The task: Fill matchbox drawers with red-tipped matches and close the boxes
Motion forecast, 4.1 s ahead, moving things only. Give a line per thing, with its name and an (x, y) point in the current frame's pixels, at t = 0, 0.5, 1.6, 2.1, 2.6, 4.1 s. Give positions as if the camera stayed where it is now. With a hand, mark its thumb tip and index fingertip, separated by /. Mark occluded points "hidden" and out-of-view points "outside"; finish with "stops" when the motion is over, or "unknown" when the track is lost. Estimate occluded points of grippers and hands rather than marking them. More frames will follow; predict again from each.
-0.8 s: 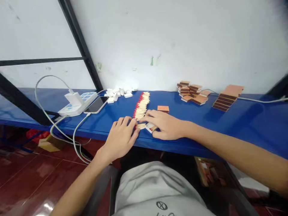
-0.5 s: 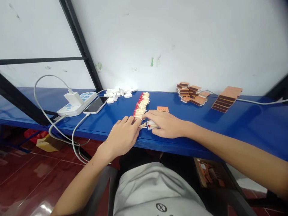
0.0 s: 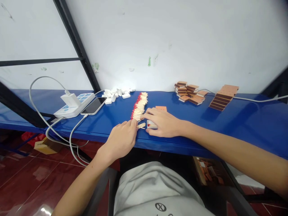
small bunch of red-tipped matches: (141, 125) (140, 128) (140, 126) (142, 119) (157, 120) (152, 124)
left hand: (137, 128)/(135, 130) (137, 129)/(134, 131) (137, 130)/(136, 131) (138, 125)/(136, 126) (154, 120)/(151, 124) (147, 128)/(149, 123)
right hand: (147, 129)/(141, 121) (144, 128)/(145, 129) (142, 128)/(144, 126) (144, 122)/(144, 120) (162, 122)/(165, 124) (161, 121)/(151, 122)

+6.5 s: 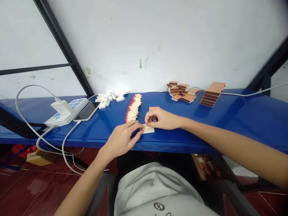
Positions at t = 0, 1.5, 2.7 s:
right hand: (150, 125)/(148, 127) (149, 123)/(142, 126) (148, 125)/(142, 126)

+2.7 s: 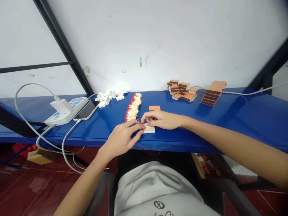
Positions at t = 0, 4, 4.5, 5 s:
left hand: (142, 132)/(146, 130) (131, 125)/(132, 128) (131, 124)/(131, 126) (130, 125)/(130, 127)

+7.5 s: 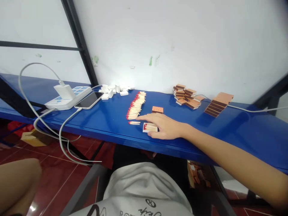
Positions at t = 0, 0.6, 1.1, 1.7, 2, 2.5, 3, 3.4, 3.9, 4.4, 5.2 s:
right hand: (150, 133)/(136, 119) (149, 134)/(138, 123) (149, 133)/(139, 123) (148, 134)/(137, 120) (144, 134)/(138, 122) (143, 133)/(138, 122) (143, 133)/(138, 123) (144, 132)/(138, 123) (144, 133)/(138, 122) (144, 134)/(138, 121) (147, 133)/(138, 121)

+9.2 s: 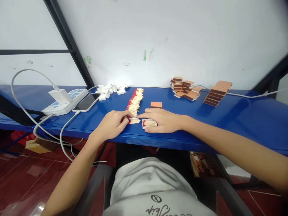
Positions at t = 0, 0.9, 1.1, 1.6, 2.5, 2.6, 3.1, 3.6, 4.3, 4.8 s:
left hand: (127, 118)/(133, 119) (126, 118)/(132, 118) (126, 117)/(131, 118) (128, 118)/(132, 120) (132, 122)/(131, 123) (132, 123)/(131, 124) (133, 127)/(131, 126) stops
right hand: (145, 131)/(137, 118) (144, 130)/(136, 118) (144, 130)/(136, 118) (144, 130)/(136, 118) (146, 125)/(137, 114) (144, 125)/(137, 114) (139, 127)/(138, 124) (139, 128)/(137, 129) stops

